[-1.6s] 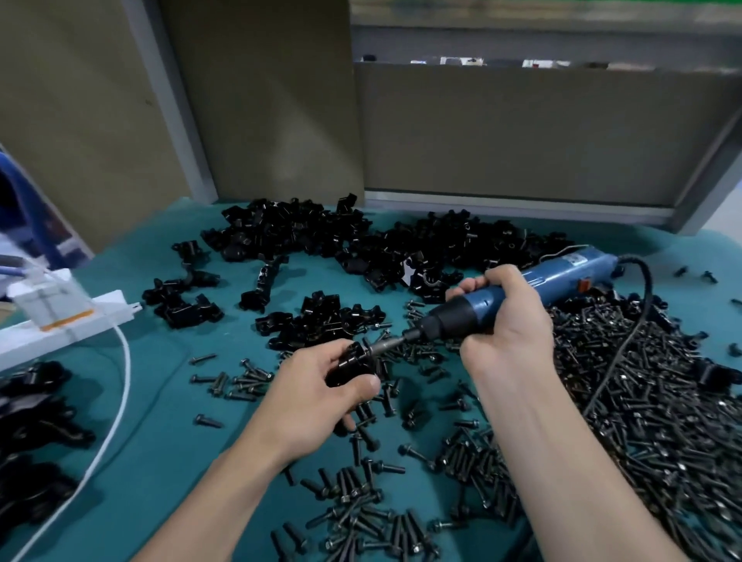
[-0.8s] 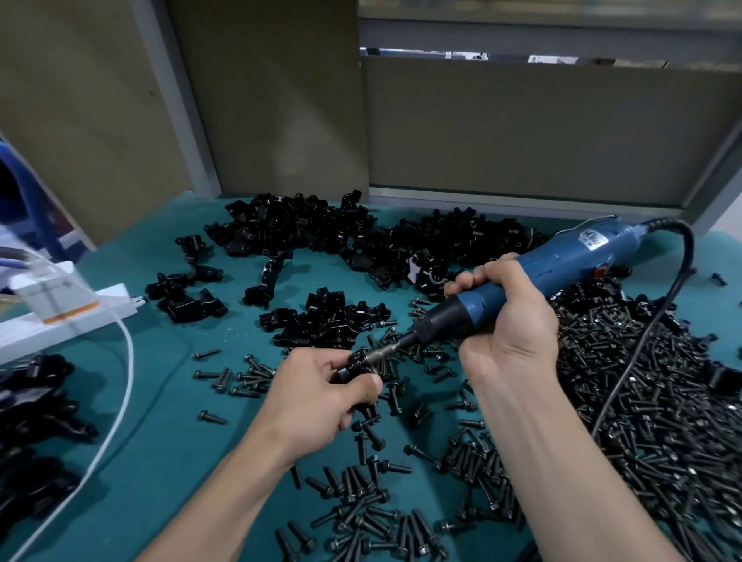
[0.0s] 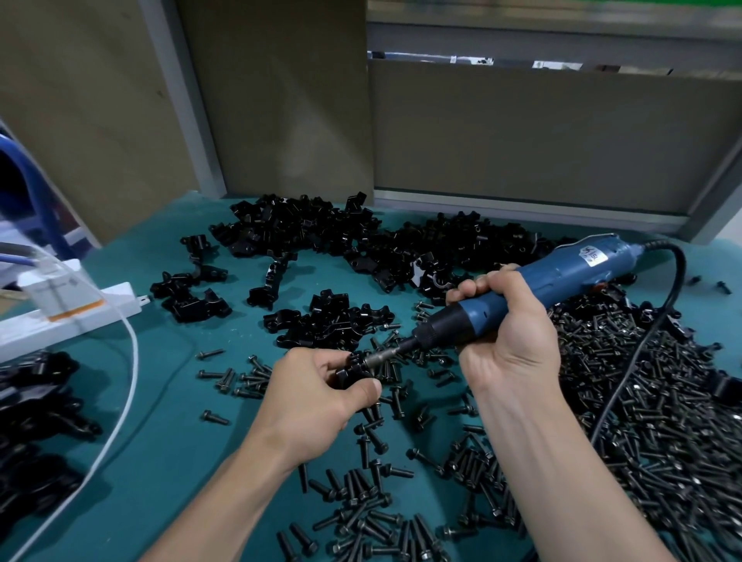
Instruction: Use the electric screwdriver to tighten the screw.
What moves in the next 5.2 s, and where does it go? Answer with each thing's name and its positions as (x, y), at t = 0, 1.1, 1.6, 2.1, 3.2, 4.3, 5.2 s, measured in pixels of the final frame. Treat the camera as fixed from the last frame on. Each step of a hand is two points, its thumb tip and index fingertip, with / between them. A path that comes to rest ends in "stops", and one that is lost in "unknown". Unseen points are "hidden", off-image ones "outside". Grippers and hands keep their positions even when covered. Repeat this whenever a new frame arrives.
blue electric screwdriver: (516, 295) (513, 298) (509, 302) (497, 316) (499, 313) (505, 297) (511, 281)
black clamp assembly: (351, 372) (347, 370) (344, 369) (343, 357) (347, 366) (350, 374) (357, 382)
left hand: (375, 382)/(370, 376) (373, 380)/(357, 384) (370, 378)/(355, 383) (353, 375)/(346, 341) (370, 384)/(354, 380) (366, 392)/(361, 373) (379, 402)/(364, 395)
right hand: (470, 278)/(497, 271) (468, 276)/(492, 272) (466, 280)/(489, 279) (465, 285)/(481, 291) (466, 284)/(483, 288) (456, 280)/(485, 272) (463, 271)/(483, 244)

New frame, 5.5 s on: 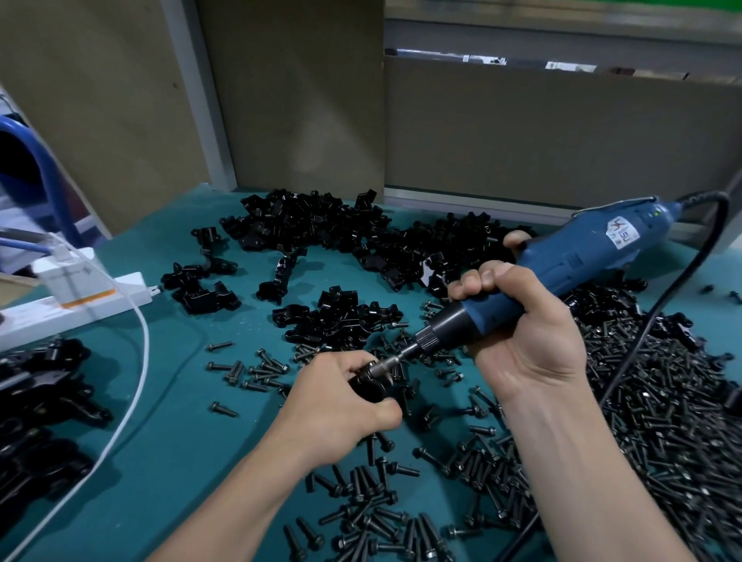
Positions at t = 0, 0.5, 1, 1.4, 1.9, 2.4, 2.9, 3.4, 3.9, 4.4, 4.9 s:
blue electric screwdriver: (533, 280) (529, 300) (491, 307) (465, 307) (438, 341) (461, 319) stops
black clamp assembly: (369, 384) (373, 410) (320, 354) (314, 339) (335, 337) (352, 337) (357, 348) (352, 345) (328, 332) (329, 333) (335, 322)
dark metal screw: (430, 459) (430, 459) (430, 459) (430, 459) (430, 459) (430, 459) (430, 459) (430, 459) (430, 459) (401, 390) (374, 325)
left hand: (395, 411)/(380, 399) (395, 431)/(393, 412) (341, 358)/(358, 340) (336, 362)/(336, 330) (358, 347)/(359, 345) (388, 362)/(376, 342) (392, 376)/(377, 346) (389, 369)/(378, 331) (357, 334)/(352, 336) (360, 343)/(354, 330) (364, 343)/(362, 312)
right hand: (481, 274)/(500, 241) (505, 287)/(511, 256) (494, 290)/(490, 279) (451, 296)/(468, 300) (433, 305)/(483, 298) (358, 339)/(362, 333) (364, 339)/(363, 345) (363, 340)/(359, 344) (431, 433)/(437, 428) (416, 440)/(419, 427) (387, 324)/(387, 324)

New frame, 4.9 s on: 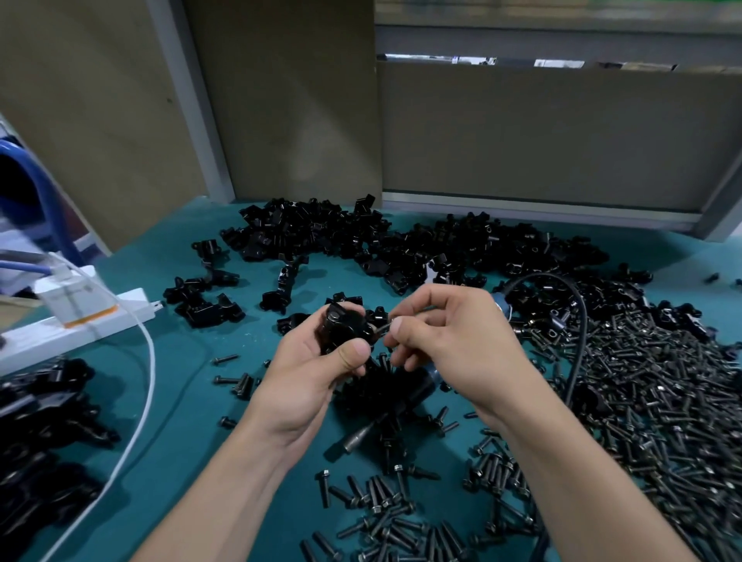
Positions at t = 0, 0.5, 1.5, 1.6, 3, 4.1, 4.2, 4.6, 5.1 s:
blue electric screwdriver: (427, 373) (427, 373) (427, 373) (427, 373) (427, 373) (437, 358) (434, 358) (435, 347) (448, 334)
black clamp assembly: (342, 329) (349, 332) (351, 345) (351, 346) (355, 348) (348, 341) (348, 341) (338, 343) (319, 345)
left hand: (373, 349)/(368, 317) (380, 354)/(375, 323) (383, 370)/(381, 332) (382, 372)/(383, 333) (381, 365)/(385, 332) (380, 348)/(371, 320) (381, 352)/(374, 330) (363, 356)/(355, 330) (353, 350)/(341, 328)
right hand: (394, 329)/(395, 329) (389, 333)/(393, 338) (393, 340)/(390, 348) (390, 340)/(389, 356) (392, 343)/(385, 356) (440, 324)/(477, 368) (438, 324)/(469, 379) (419, 336)/(462, 352) (448, 331)/(453, 336)

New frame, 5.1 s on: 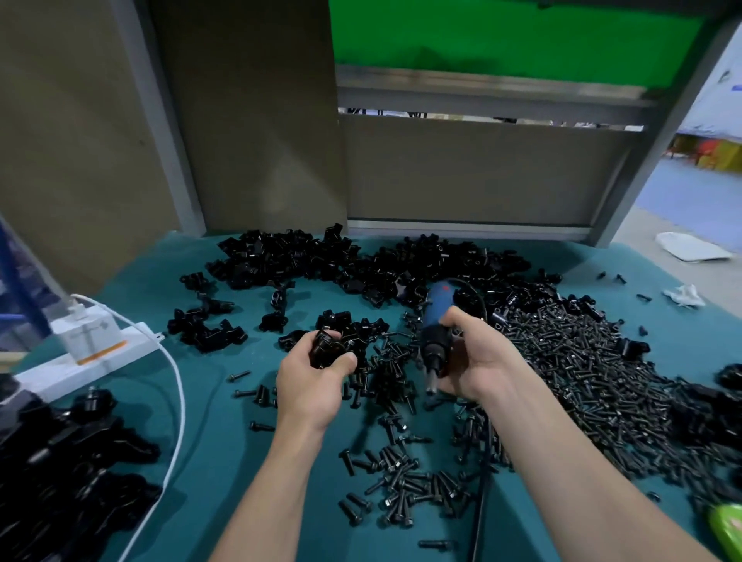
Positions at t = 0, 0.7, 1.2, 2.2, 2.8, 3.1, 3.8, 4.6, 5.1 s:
blue electric screwdriver: (436, 326) (461, 295) (474, 299) (484, 290) (484, 284) (482, 287) (482, 291) stops
black clamp assembly: (328, 351) (349, 356) (357, 360) (364, 358) (364, 364) stops
left hand: (354, 352)/(346, 335) (369, 362)/(363, 343) (385, 370)/(374, 347) (385, 363)/(378, 361) (389, 369)/(380, 354) (383, 370)/(380, 362) stops
right hand: (427, 329)/(430, 333) (430, 289)/(443, 279) (447, 277)/(456, 278) (449, 274)/(468, 270) (443, 274)/(464, 265) (444, 275)/(465, 268) (442, 279)/(463, 273) stops

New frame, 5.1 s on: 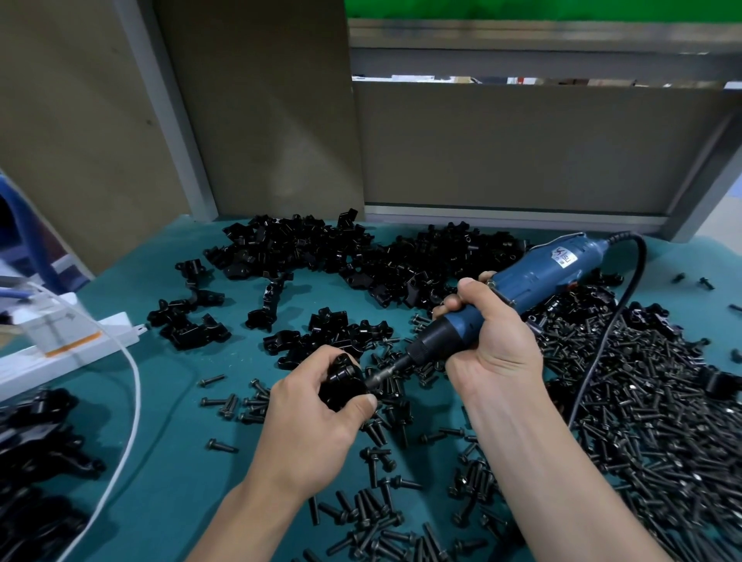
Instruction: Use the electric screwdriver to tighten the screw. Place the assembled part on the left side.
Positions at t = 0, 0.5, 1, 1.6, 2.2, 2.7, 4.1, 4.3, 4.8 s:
blue electric screwdriver: (496, 304) (496, 299) (492, 291) (477, 339) (457, 373) stops
black clamp assembly: (342, 384) (342, 381) (343, 378) (304, 356) (289, 363) (204, 344) outside outside hidden
left hand: (373, 394)/(361, 378) (371, 391)/(351, 360) (363, 398)/(346, 373) (325, 355)/(327, 360) (309, 350)/(315, 362) (212, 328)/(239, 325) outside outside (203, 344)/(206, 305)
right hand: (447, 284)/(478, 277) (446, 281)/(476, 273) (446, 275)/(468, 256) (490, 278)/(462, 311) (446, 398)/(456, 376) (213, 372)/(186, 339) (45, 360)/outside (175, 334)/(131, 335) (264, 329)/(250, 310)

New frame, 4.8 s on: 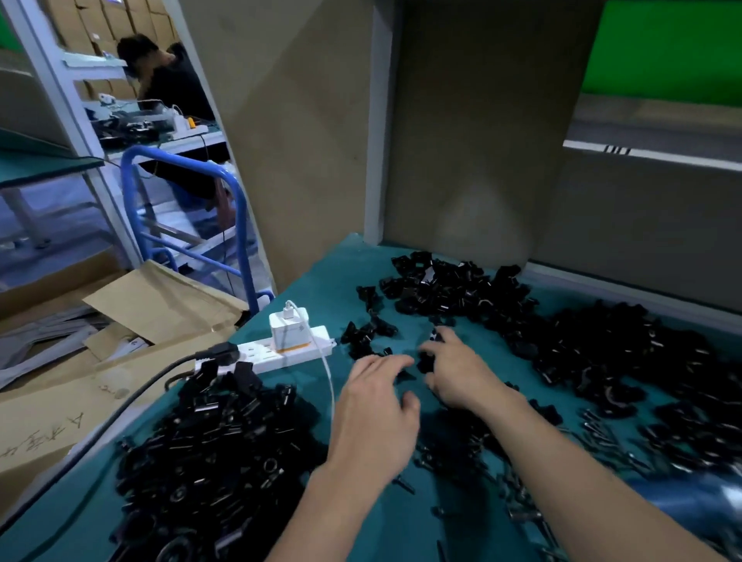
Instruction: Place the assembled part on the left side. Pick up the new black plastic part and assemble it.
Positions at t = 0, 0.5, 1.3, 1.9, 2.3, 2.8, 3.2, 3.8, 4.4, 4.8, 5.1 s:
black plastic clamp half: (428, 358) (487, 399) (563, 480) (521, 428) (528, 441) (552, 465) (551, 462) (559, 477) (561, 475) (583, 506) (580, 510)
black plastic clamp half: hidden hidden hidden hidden (619, 427) (579, 468) (577, 450) (576, 462) (587, 448) (585, 478) (593, 487)
left hand: (408, 390)/(413, 354) (486, 419)/(506, 362) (553, 461)/(583, 472) (512, 414)/(543, 425) (525, 427)/(547, 430) (557, 498)/(549, 491) (561, 505)/(566, 467) (563, 509)/(608, 454) (568, 500)/(597, 438) (593, 517)/(625, 426) (606, 520)/(627, 464)
right hand: (434, 375)/(420, 351) (488, 408)/(475, 389) (648, 519)/(644, 504) (642, 431)/(658, 426) (627, 417)/(611, 407) (580, 480)/(574, 442) (565, 473)/(578, 429) (567, 484)/(576, 447) (576, 468)/(592, 427) (580, 436)/(559, 454) (604, 425)/(607, 496)

